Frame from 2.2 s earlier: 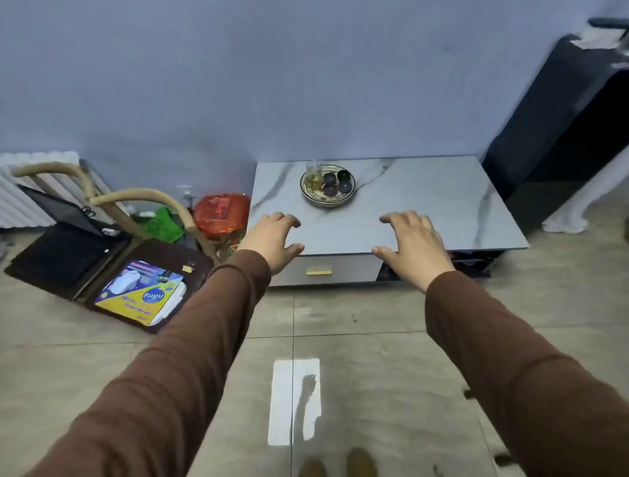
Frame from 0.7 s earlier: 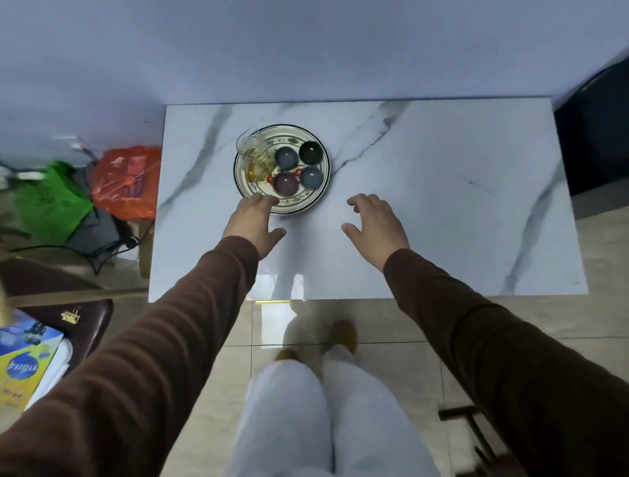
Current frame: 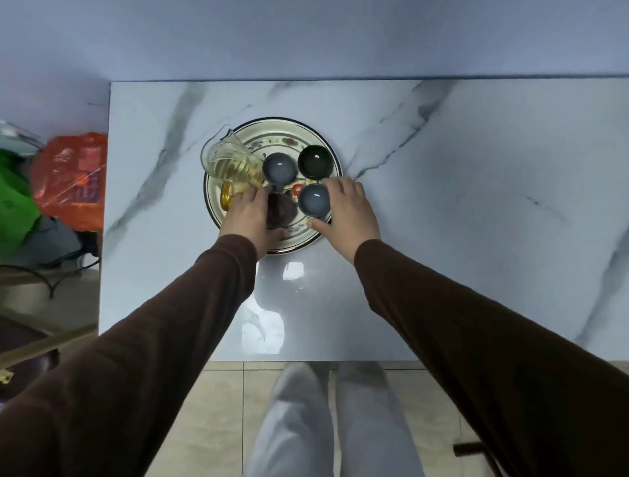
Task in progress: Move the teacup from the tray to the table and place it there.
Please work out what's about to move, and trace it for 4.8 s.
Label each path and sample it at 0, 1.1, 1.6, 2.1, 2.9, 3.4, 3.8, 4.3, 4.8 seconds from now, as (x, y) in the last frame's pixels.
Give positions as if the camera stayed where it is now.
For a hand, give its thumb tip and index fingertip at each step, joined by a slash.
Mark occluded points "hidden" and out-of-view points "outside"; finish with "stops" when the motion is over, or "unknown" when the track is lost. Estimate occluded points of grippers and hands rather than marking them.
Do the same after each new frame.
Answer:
reddish-brown teacup: (280, 208) (400, 255) (486, 253) (525, 234) (539, 208) (542, 204) stops
blue teacup: (314, 200) (467, 262) (564, 260) (598, 238) (587, 202) (590, 196) stops
left hand: (287, 234)/(267, 192) (408, 283)/(401, 239) (494, 277)/(490, 235) (533, 257)/(527, 216) (545, 226)/(540, 193) (556, 222)/(552, 180) (511, 251)/(504, 208) (399, 283)/(387, 242) (307, 256)/(295, 215)
right hand: (309, 222)/(325, 186) (454, 280)/(484, 254) (551, 275)/(582, 253) (589, 254)/(614, 231) (579, 217)/(598, 192) (586, 214)/(608, 177) (591, 229)/(595, 202) (456, 267)/(454, 243) (359, 240)/(362, 218)

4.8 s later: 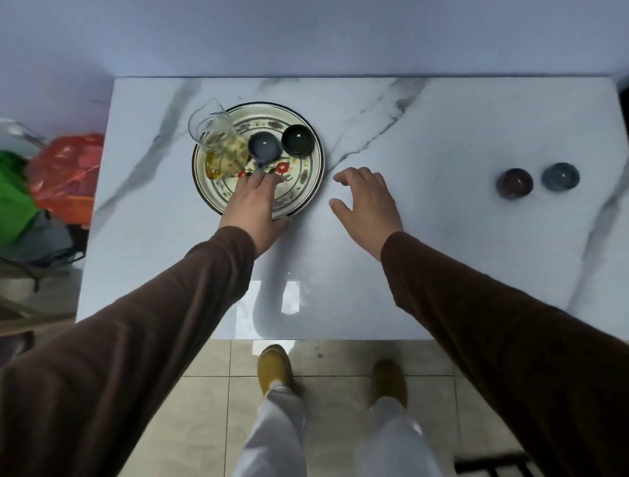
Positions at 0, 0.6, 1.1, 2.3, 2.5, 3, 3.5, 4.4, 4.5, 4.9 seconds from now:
gray teacup: (263, 147) (263, 147) (269, 144) (402, 229) (435, 252) (479, 241) (525, 237) (526, 225) stops
dark green teacup: (298, 141) (298, 141) (298, 140) (465, 240) (504, 268) (548, 253) (590, 237) (569, 216) stops
left hand: (286, 217)/(275, 178) (282, 170)/(261, 124) (262, 165)/(257, 123) (406, 254)/(402, 213) (441, 276)/(434, 236) (486, 260)/(480, 226) (535, 258)/(524, 225) (530, 243)/(527, 210) (531, 240)/(529, 208) (525, 249)/(516, 208)
right hand: (336, 199)/(338, 180) (306, 159)/(321, 138) (292, 159)/(306, 125) (444, 257)/(477, 231) (486, 283)/(517, 259) (529, 264)/(561, 241) (579, 251)/(599, 223) (564, 231)/(574, 203) (563, 231)/(573, 202) (581, 217)/(590, 186)

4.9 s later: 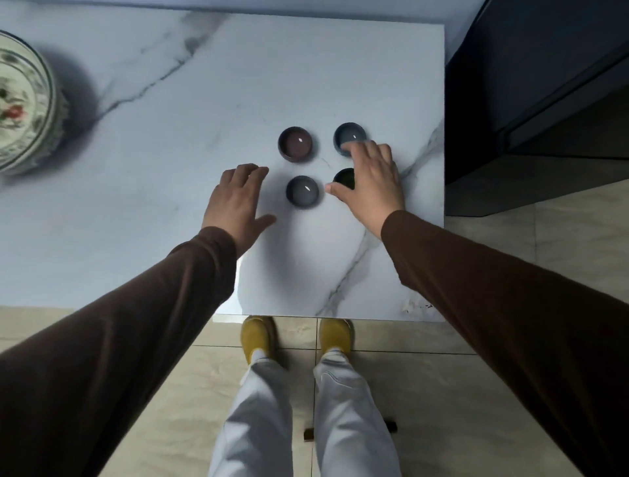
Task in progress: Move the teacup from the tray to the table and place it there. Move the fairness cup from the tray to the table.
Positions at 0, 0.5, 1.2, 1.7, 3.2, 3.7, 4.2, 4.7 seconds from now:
glass fairness cup with yellow handle: outside outside outside outside (107, 190) (241, 182) (320, 156) (333, 110)
left hand: (272, 218)/(262, 171) (85, 218)/(70, 177) outside outside (47, 213)/(53, 174) (183, 202)/(190, 168) (261, 189)/(257, 153) (280, 160)/(270, 126)
right hand: (327, 184)/(345, 148) (135, 194)/(143, 157) outside outside (89, 227)/(70, 253) (233, 209)/(224, 236) (326, 182)/(323, 198) (358, 120)/(365, 143)

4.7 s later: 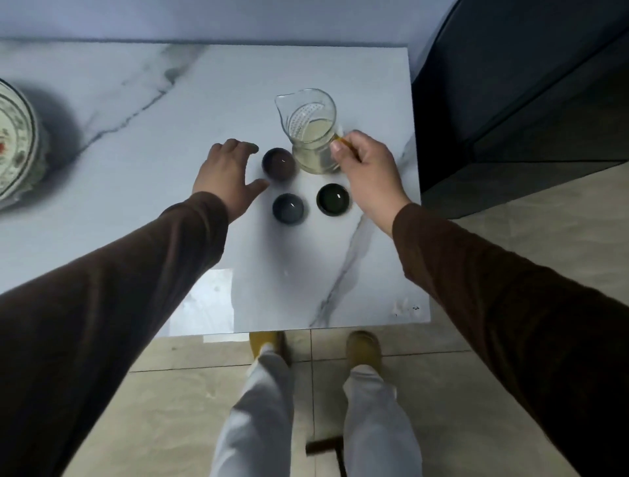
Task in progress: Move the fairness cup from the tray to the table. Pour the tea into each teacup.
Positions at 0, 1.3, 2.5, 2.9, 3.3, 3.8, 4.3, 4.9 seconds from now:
glass fairness cup with yellow handle: (312, 133) (320, 132) (309, 130) (306, 130) (306, 130) (306, 129) (313, 129) (325, 147)
left hand: (265, 181)/(253, 150) (281, 180)/(271, 144) (284, 179)/(276, 149) (283, 179)/(275, 148) (283, 178)/(277, 150) (283, 178)/(277, 151) (284, 179)/(276, 150) (284, 199)/(276, 167)
right hand: (335, 143)/(343, 163) (322, 121)/(330, 124) (292, 129)/(309, 122) (288, 131)/(307, 127) (287, 131)/(306, 129) (286, 130)/(306, 127) (299, 125)/(316, 123) (321, 135)/(340, 146)

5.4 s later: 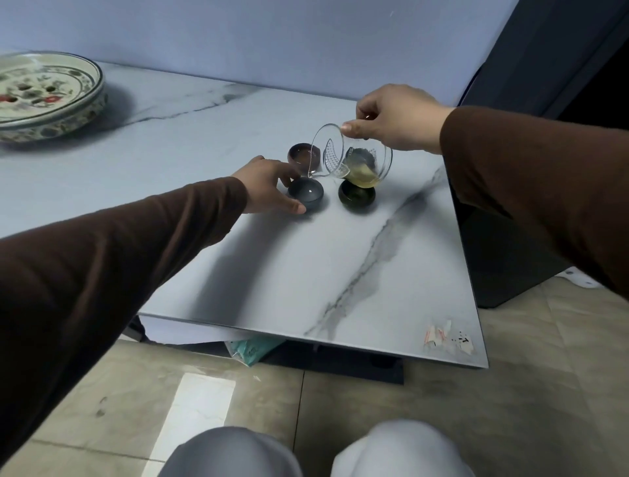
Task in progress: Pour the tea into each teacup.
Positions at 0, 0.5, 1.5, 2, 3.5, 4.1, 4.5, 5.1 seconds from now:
glass fairness cup with yellow handle: (351, 156) (348, 154) (332, 151) (330, 148) (402, 128) (395, 120) (388, 115) (390, 115)
left hand: (307, 208)/(306, 177) (307, 204)/(305, 178) (306, 204)/(306, 180) (307, 204)/(307, 180) (358, 169)/(356, 148) stops
right hand: (339, 126)/(367, 135) (331, 131)/(365, 129) (313, 130)/(344, 119) (311, 125)/(343, 114) (385, 106)/(418, 105) (379, 99)/(413, 91) (373, 96)/(402, 86) (375, 94)/(405, 87)

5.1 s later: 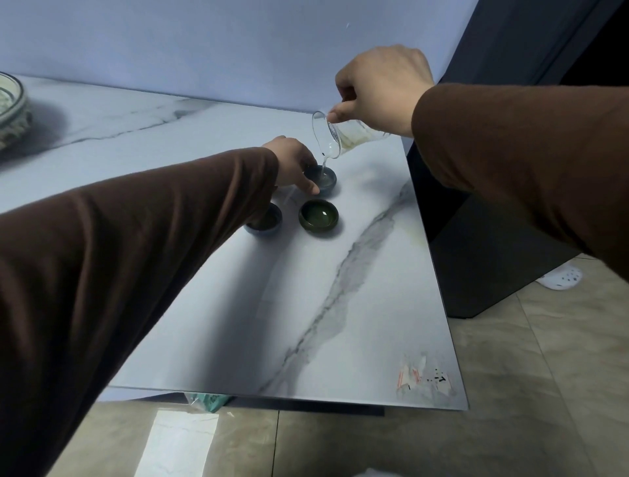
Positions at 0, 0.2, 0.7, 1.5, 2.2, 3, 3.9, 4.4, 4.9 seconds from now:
glass fairness cup with yellow handle: (347, 133) (363, 147) (367, 164) (344, 188) (335, 182) (334, 184) (365, 192) (353, 187) (279, 160)
left hand: (319, 190)/(315, 171) (321, 190)/(316, 162) (311, 210)/(305, 180) (321, 230)/(310, 202) (321, 230)/(311, 204) (321, 230)/(313, 202) (321, 231)/(310, 205) (313, 223)/(299, 184) (226, 196)/(219, 179)
right hand: (328, 111)/(360, 102) (347, 117)/(378, 126) (352, 131)/(390, 140) (331, 172)/(360, 160) (320, 177)/(343, 164) (324, 179)/(346, 164) (347, 170)/(388, 173) (368, 141)/(380, 166) (298, 111)/(306, 139)

